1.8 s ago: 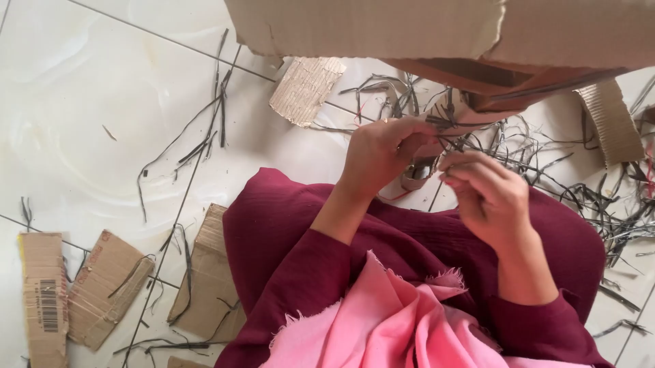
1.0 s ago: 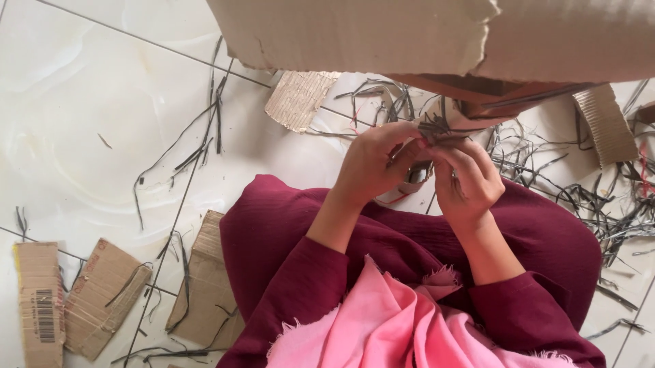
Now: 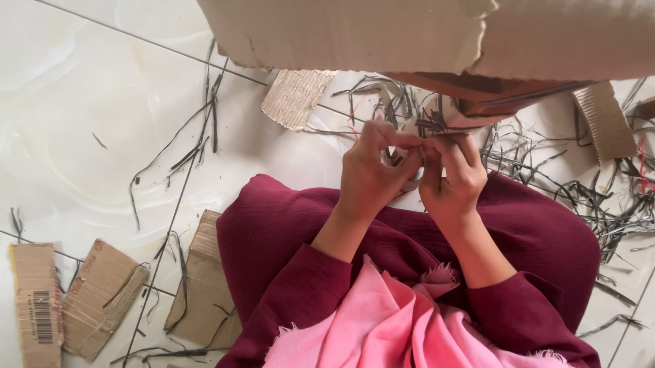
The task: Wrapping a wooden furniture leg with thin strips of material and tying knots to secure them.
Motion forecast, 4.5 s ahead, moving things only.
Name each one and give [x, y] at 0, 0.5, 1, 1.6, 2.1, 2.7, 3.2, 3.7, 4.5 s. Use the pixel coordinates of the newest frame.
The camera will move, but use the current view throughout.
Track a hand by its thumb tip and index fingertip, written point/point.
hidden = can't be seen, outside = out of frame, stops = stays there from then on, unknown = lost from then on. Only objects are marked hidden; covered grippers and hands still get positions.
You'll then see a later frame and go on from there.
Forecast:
thin black tying strip: [423, 141] [424, 141] [420, 143] [445, 126] stops
thin black tying strip: hidden hidden hidden hidden hidden [476, 136] [472, 139] [504, 157] [420, 139]
left hand: [415, 148]/[393, 151] [420, 146]/[387, 124] [406, 156]/[391, 137] [397, 126]/[387, 127] [441, 200]/[409, 180] [381, 148]/[386, 149] [397, 154]/[389, 140] [390, 164]/[384, 143] [397, 132]/[397, 125]
right hand: [435, 140]/[423, 145] [431, 140]/[427, 145] [425, 153]/[436, 146] [510, 153]/[516, 139] [463, 158]/[464, 149] [472, 143]/[478, 131] [475, 142]/[473, 137] [518, 132]/[519, 127] [442, 127]/[438, 139]

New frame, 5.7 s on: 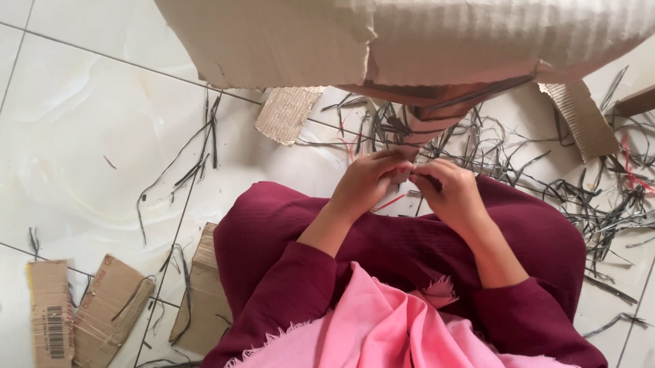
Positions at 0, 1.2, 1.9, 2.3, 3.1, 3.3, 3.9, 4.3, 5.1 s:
thin black tying strip: [411, 169] [399, 166] [388, 160] [391, 168] [411, 159] [433, 152] [446, 167] [445, 170] [440, 164]
left hand: [400, 171]/[406, 167] [392, 167]/[388, 160] [384, 169]/[379, 141] [385, 183]/[392, 185] [392, 141]/[400, 155] [414, 144]/[422, 152] [419, 144]/[431, 160] [437, 169]/[446, 169] [434, 170]/[438, 171]
right hand: [415, 178]/[414, 175] [403, 166]/[398, 172] [401, 169]/[392, 172] [394, 176]/[394, 176] [418, 172]/[415, 174] [441, 165]/[437, 167] [465, 176]/[462, 177] [446, 185]/[444, 178] [448, 174]/[445, 167]

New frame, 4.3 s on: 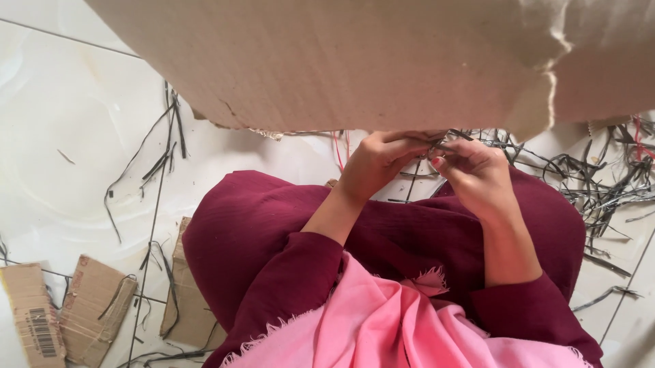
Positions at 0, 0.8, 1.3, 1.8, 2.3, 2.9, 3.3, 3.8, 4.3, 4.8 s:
thin black tying strip: [434, 146] [429, 140] [418, 145] [414, 144] [421, 148] [425, 137] stops
small brown cardboard piece: hidden hidden hidden hidden hidden hidden [403, 158] [402, 158] [418, 158] [425, 150]
left hand: [425, 147]/[435, 146] [422, 147]/[426, 148] [416, 148]/[408, 140] [402, 159]/[383, 131] [416, 150]/[414, 144] [408, 133]/[407, 135] [392, 173]/[385, 152] [365, 145]/[370, 128] [358, 158]/[370, 142] [407, 169]/[414, 159]
right hand: [436, 162]/[434, 154] [438, 150]/[435, 143] [425, 149]/[425, 144] [419, 145]/[421, 145] [425, 148]/[425, 147] [436, 133]/[454, 129] [404, 145]/[405, 129] [396, 136]/[400, 130] [426, 179]/[435, 169] [445, 176]/[434, 171]

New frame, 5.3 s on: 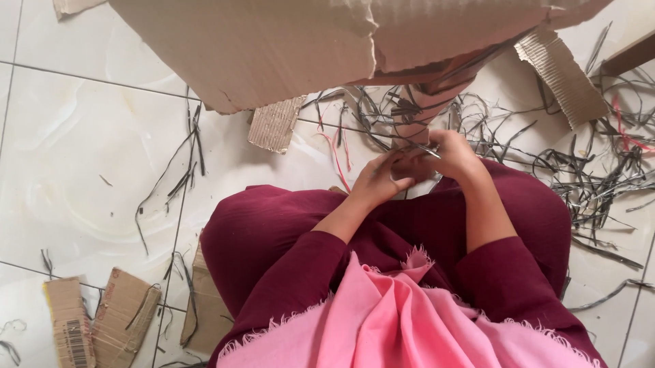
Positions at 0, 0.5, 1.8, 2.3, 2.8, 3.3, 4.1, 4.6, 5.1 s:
small brown cardboard piece: [411, 168] [423, 181] [399, 160] [402, 151] stops
left hand: [415, 182]/[405, 160] [411, 179]/[407, 156] [386, 160]/[385, 154] [392, 149]/[379, 132] [408, 150]/[395, 132] [396, 141]/[388, 127] [383, 137]/[399, 123] [395, 138]/[392, 140] [400, 158]/[393, 155]
right hand: [415, 161]/[420, 149] [413, 158]/[411, 146] [413, 155]/[419, 130] [456, 150]/[462, 134] [470, 122]/[461, 114] [420, 129]/[419, 127] [411, 128]/[412, 132] [419, 131]/[418, 133] [424, 151]/[423, 148]

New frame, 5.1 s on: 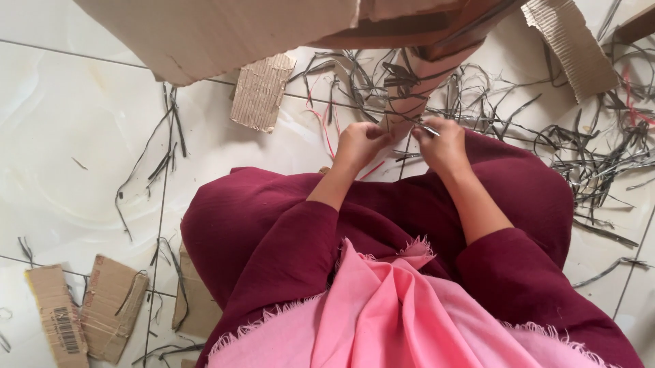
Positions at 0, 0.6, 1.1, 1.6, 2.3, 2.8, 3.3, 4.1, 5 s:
thin black tying strip: [407, 120] [397, 143] [395, 147] [400, 136] [392, 130] [387, 137] [395, 139] [388, 138] [404, 128]
left hand: [393, 139]/[385, 136] [392, 146]/[390, 143] [392, 143]/[397, 139] [394, 143]/[397, 146] [384, 136]/[386, 133] [371, 126]/[371, 121] [392, 142]/[392, 139] [352, 130]/[360, 128] [388, 126]/[393, 126]
right hand: [417, 132]/[416, 128] [406, 148]/[400, 145] [402, 157]/[398, 160] [409, 141]/[415, 132] [397, 142]/[390, 145] [401, 151]/[396, 152] [406, 157]/[400, 152] [403, 159]/[398, 152] [418, 148]/[411, 144]

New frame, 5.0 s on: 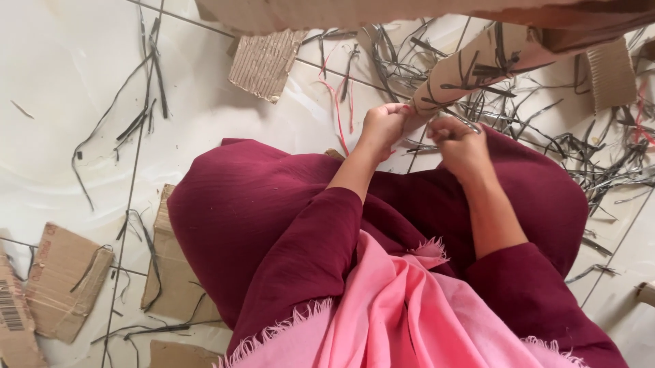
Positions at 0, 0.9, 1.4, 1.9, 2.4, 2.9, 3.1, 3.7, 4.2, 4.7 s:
cardboard-wrapped wooden furniture: [481, 10] [481, 10] [481, 10] [481, 10] [481, 10] [481, 10] [481, 10] outside outside hidden
thin black tying strip: [424, 112] [424, 123] [420, 118] [420, 114] [423, 115] [430, 109] [429, 109] [438, 103] hidden hidden
left hand: [407, 107]/[411, 108] [421, 121]/[416, 113] [422, 123]/[419, 113] [412, 123]/[416, 115] [419, 121]/[412, 114] [405, 107]/[406, 105] [400, 105]/[402, 104] [404, 130]/[408, 94] [469, 135]/[452, 43] [404, 84]/[388, 39]
right hand: [433, 138]/[428, 132] [416, 146]/[413, 138] [422, 125]/[422, 120] [420, 119]/[420, 116] [415, 128]/[422, 119] [445, 114]/[445, 118] [449, 116]/[450, 116] [437, 118]/[450, 94] [423, 107]/[417, 102] [375, 84]/[369, 71]

